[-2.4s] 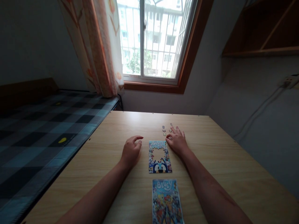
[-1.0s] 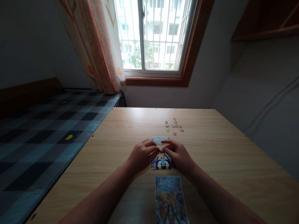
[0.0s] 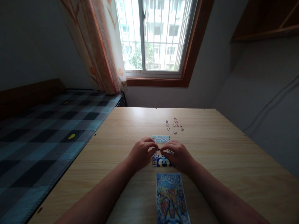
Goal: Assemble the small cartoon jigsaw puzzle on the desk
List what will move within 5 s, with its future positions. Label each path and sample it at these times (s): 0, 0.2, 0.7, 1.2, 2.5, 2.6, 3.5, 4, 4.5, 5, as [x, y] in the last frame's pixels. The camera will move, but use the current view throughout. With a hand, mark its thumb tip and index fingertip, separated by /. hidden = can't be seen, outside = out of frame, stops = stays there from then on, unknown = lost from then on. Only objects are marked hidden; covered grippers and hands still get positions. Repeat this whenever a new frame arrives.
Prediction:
left hand: [157, 148]/[159, 150] [158, 147]/[159, 149] [160, 148]/[163, 146] [160, 149]/[159, 147] [158, 149]/[160, 150] [158, 149]/[160, 150] [154, 150]/[156, 143] [156, 150]/[157, 140] [157, 151]/[158, 140] [149, 140]/[146, 134]
right hand: [162, 152]/[161, 153] [162, 152]/[161, 148] [161, 151]/[162, 149] [162, 151]/[160, 149] [161, 152]/[159, 153] [161, 153]/[159, 154] [159, 155]/[158, 156] [167, 149]/[161, 150] [172, 145]/[164, 145] [185, 135]/[180, 128]

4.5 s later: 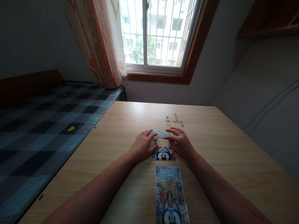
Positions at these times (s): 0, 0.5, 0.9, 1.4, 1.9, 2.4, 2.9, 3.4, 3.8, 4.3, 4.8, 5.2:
small jigsaw piece: [168, 121] [168, 121] [168, 121] [168, 121] [168, 121] [168, 121] [168, 121] [168, 121] [168, 121] [166, 123] [164, 124] [163, 126]
left hand: [156, 145]/[157, 135] [148, 135]/[146, 128] [146, 134]/[142, 128] [142, 131]/[137, 124] [142, 124]/[137, 118] [141, 117]/[136, 113] [142, 118]/[140, 114] [142, 118]/[140, 115] [143, 118]/[140, 115] [143, 118]/[141, 116] stops
right hand: [171, 140]/[163, 140] [184, 131]/[180, 124] [182, 133]/[182, 121] [194, 132]/[198, 124] [190, 125]/[191, 120] [189, 118]/[190, 115] [189, 118]/[189, 115] [187, 118]/[185, 115] [178, 117]/[175, 114] [163, 124]/[160, 123] [160, 124]/[161, 124] [162, 126]/[164, 123]

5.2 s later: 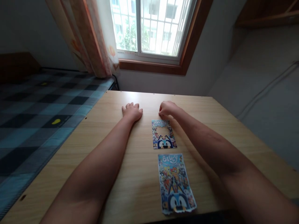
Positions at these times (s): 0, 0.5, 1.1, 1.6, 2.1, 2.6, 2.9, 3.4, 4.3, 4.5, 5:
small jigsaw piece: [161, 115] [161, 113] [160, 113] [161, 113] [162, 114] [161, 114] [161, 114] [162, 115] [164, 117] [164, 130] [171, 124]

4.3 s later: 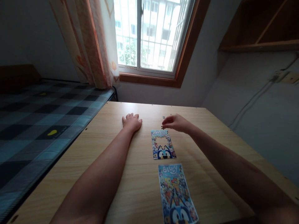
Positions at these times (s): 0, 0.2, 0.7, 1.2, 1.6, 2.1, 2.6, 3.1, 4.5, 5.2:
small jigsaw piece: [163, 128] [164, 140] [171, 135] [169, 138] [165, 139] [165, 142] [165, 142] [162, 146] [161, 145] hidden
left hand: [141, 119]/[139, 117] [141, 119]/[139, 117] [143, 117]/[142, 114] [162, 139]/[162, 134] [165, 142]/[165, 137] [164, 143]/[164, 140] [163, 143]/[163, 140] [159, 146]/[160, 146] [159, 145]/[160, 143] [158, 148]/[164, 146]
right hand: [162, 127]/[161, 126] [165, 139]/[163, 138] [172, 136]/[170, 134] [171, 137]/[169, 136] [167, 139]/[166, 138] [167, 143]/[166, 143] [168, 145]/[165, 146] [166, 146]/[163, 148] [176, 133]/[171, 133] [187, 126]/[186, 120]

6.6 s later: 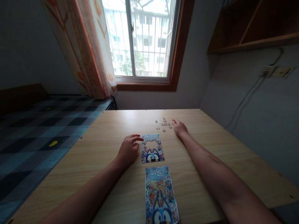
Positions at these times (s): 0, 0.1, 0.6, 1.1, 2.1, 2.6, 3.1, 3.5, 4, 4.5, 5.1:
small jigsaw piece: [156, 121] [156, 121] [156, 121] [156, 121] [155, 123] [154, 141] [153, 149] [151, 146] [152, 148] [156, 144] [152, 149]
left hand: [136, 144]/[143, 141] [136, 144]/[143, 141] [137, 144]/[143, 142] [134, 143]/[141, 140] [135, 143]/[142, 141] [145, 144]/[146, 142] [152, 149]/[152, 150] [149, 146]/[150, 147] [151, 147]/[151, 149] [150, 148]/[150, 148] [149, 152]/[151, 152]
right hand: [175, 124]/[172, 120] [176, 124]/[172, 120] [175, 123]/[171, 119] [166, 117]/[164, 117] [153, 121]/[156, 122] [155, 141]/[155, 141] [155, 148]/[153, 144] [159, 143]/[156, 143] [154, 150]/[152, 151] [158, 146]/[156, 146] [154, 147]/[153, 149]

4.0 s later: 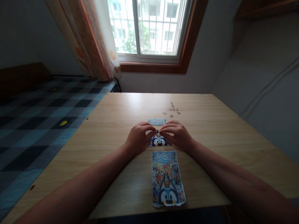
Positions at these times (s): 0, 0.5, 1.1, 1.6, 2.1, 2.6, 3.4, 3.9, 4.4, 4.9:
left hand: [156, 131]/[157, 133] [155, 132]/[156, 132] [155, 136]/[156, 136] [155, 135]/[156, 134] [143, 122]/[146, 121] [134, 117]/[137, 114] [137, 117]/[137, 112] [138, 117]/[139, 113] [139, 117]/[139, 113] [141, 117]/[141, 114]
right hand: [160, 134]/[158, 135] [164, 130]/[162, 130] [160, 131]/[158, 133] [160, 132]/[158, 135] [181, 114]/[177, 112] [189, 112]/[186, 106] [184, 110]/[184, 105] [181, 109]/[178, 106] [175, 117]/[169, 114] [174, 118]/[175, 118]

